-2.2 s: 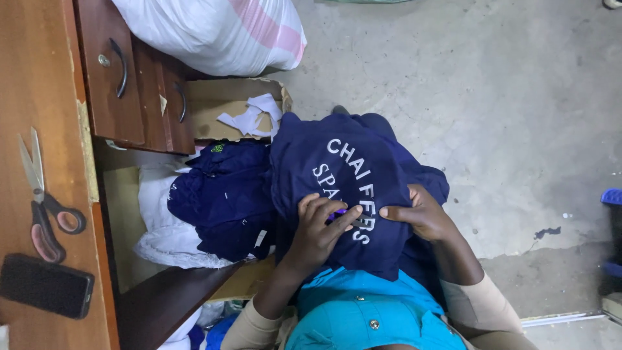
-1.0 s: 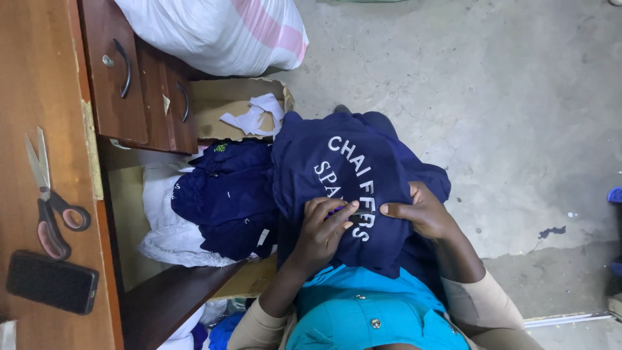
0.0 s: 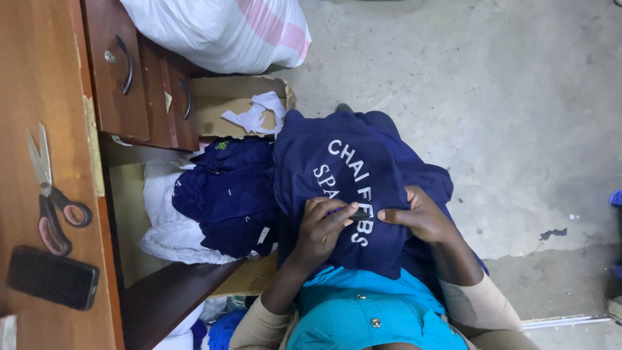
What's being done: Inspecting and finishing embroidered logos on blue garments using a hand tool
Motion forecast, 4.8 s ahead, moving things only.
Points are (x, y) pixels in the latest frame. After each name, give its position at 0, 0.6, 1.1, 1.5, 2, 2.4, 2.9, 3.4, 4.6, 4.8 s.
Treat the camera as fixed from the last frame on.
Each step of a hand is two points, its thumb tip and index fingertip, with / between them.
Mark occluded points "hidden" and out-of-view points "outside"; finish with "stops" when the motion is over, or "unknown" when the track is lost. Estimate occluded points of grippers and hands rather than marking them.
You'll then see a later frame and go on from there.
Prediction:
purple thread snips: (346, 214) (343, 226) (341, 224) (342, 223) (343, 226) (342, 224) (341, 222) (347, 236) (343, 228) (316, 217)
navy embroidered shirt: (346, 190) (351, 187) (350, 187) (352, 187) (350, 189) (353, 187) (363, 187) (359, 189) (363, 187) (367, 189)
left hand: (353, 220)/(359, 205) (350, 234)/(356, 216) (346, 233)/(353, 214) (346, 234)/(354, 215) (349, 231)/(356, 219) (351, 230)/(356, 220) (346, 227)/(349, 210) (349, 240)/(359, 230) (348, 235)/(349, 217) (323, 228)/(327, 207)
right hand: (383, 215)/(385, 212) (400, 204)/(393, 198) (404, 208)/(389, 194) (405, 208)/(390, 193) (404, 208)/(390, 196) (401, 211)/(388, 197) (400, 235)/(378, 212) (405, 230)/(397, 212) (408, 233)/(394, 213) (411, 227)/(395, 209)

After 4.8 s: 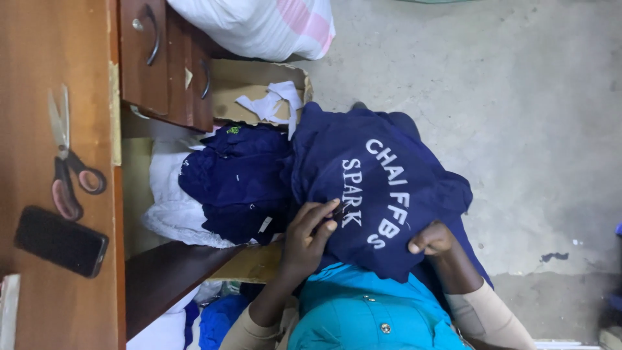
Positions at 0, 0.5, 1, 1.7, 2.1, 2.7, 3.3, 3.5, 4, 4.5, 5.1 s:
purple thread snips: (330, 213) (368, 239) (358, 226) (318, 206) (331, 213) (335, 223) (300, 212) (316, 212) (330, 211) stops
navy embroidered shirt: (374, 191) (377, 190) (373, 202) (370, 197) (368, 203) (372, 205) stops
left hand: (337, 225)/(343, 205) (376, 248)/(382, 229) (364, 235)/(372, 218) (326, 211)/(326, 193) (334, 220)/(333, 199) (351, 233)/(345, 211) (311, 215)/(301, 188) (324, 225)/(323, 199) (340, 222)/(347, 206) (343, 223)/(350, 207) (339, 224)/(344, 207)
right hand: (415, 233)/(401, 214) (422, 219)/(406, 197) (402, 204)/(391, 202) (405, 203)/(395, 199) (395, 218)/(381, 220) (391, 208)/(401, 170) (369, 214)/(373, 213) (369, 215)/(379, 212) (370, 208)/(379, 212) (370, 211)/(380, 216) (371, 215)/(382, 219)

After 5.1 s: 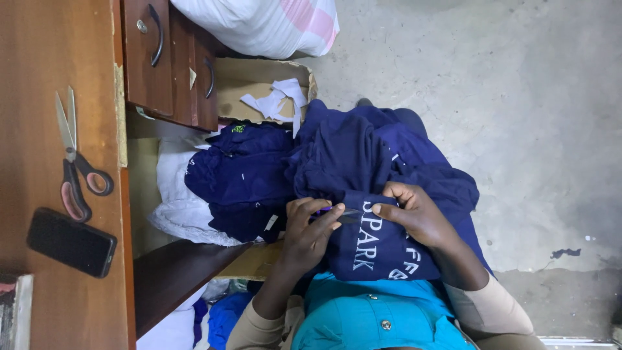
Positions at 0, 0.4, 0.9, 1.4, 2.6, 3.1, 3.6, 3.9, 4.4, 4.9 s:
purple thread snips: (332, 210) (334, 211) (335, 212) (333, 211) (326, 209) (305, 209) (304, 220) (307, 220) (310, 215) (332, 214)
left hand: (341, 222)/(346, 205) (342, 223)/(348, 206) (342, 223)/(349, 207) (342, 223)/(349, 207) (336, 219)/(336, 191) (326, 197)/(326, 200) (322, 213)/(330, 210) (327, 215)/(331, 216) (335, 207)/(334, 207) (359, 216)/(359, 210)
right hand: (374, 212)/(385, 217) (374, 213)/(385, 218) (377, 213)/(388, 219) (375, 214)/(387, 220) (373, 210)/(385, 211) (415, 188)/(412, 193) (404, 195)/(410, 182) (391, 189)/(430, 152) (376, 221)/(400, 184) (363, 212)/(374, 181)

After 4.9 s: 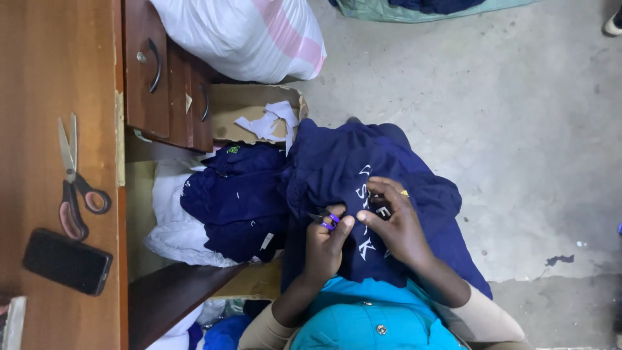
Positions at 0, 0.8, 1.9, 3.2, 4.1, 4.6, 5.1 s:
purple thread snips: (327, 220) (316, 216) (334, 225) (335, 225) (348, 235) stops
navy embroidered shirt: (369, 204) (376, 189) stops
left hand: (352, 221)/(352, 215) (335, 216)/(336, 219) (340, 231)/(335, 209) (339, 229)/(334, 211) (352, 240)/(348, 220) stops
right hand: (356, 218)/(366, 187) (380, 229)/(374, 225) (376, 235)/(370, 225) (376, 244)/(371, 232) (371, 235)/(365, 226) (370, 231)/(364, 225) (367, 232)/(362, 224)

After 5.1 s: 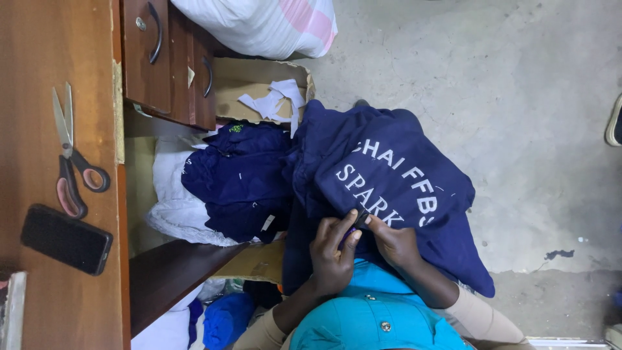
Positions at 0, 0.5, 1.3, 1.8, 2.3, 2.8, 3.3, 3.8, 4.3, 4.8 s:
purple thread snips: (353, 228) (353, 227) (343, 215) (365, 238) (365, 239) (364, 237) (363, 237) (364, 238) (364, 238) (363, 232)
left hand: (359, 234)/(355, 212) (355, 230)/(356, 212) (353, 217)/(350, 199) (370, 242)/(368, 221) (369, 243)/(368, 222) (370, 242)/(366, 220) (368, 242)/(366, 220) (368, 243)/(367, 222) (369, 242)/(368, 221) (363, 237)/(365, 220)
right hand: (371, 224)/(366, 215) (371, 224)/(367, 217) (403, 197)/(370, 186) (383, 217)/(380, 201) (390, 208)/(374, 215) (384, 217)/(381, 199) (382, 216)/(382, 198) (384, 213)/(377, 207) (384, 214)/(378, 206) (384, 224)/(386, 198)

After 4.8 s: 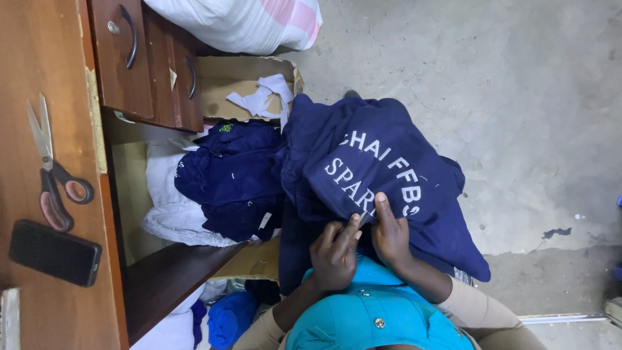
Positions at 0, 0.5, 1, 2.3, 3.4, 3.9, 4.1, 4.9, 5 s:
purple thread snips: (356, 227) (357, 229) hidden (281, 201) (243, 179) (374, 266) (375, 269) (341, 200) (336, 191)
navy embroidered shirt: (371, 173) (377, 174) (413, 172) (413, 172) hidden hidden hidden hidden hidden
indigo-blue embroidered shirt: (230, 176) (230, 176) (230, 176) (331, 191) (355, 183) (365, 195) (365, 195) (374, 210) (374, 211)
left hand: (357, 233)/(357, 216) (357, 232)/(360, 215) (258, 169)/(262, 171) (292, 195)/(288, 174) (266, 178)/(277, 181) (373, 255)/(399, 250) (370, 258)/(398, 254) (324, 194)/(320, 163) (343, 189)/(347, 173)
right hand: (378, 217)/(379, 192) (383, 217)/(382, 195) (367, 224)/(364, 253) (369, 238)/(372, 222) (407, 259)/(446, 222) (431, 195)/(450, 189) (380, 167)/(414, 144) (448, 144)/(425, 135) (448, 151)/(410, 144)

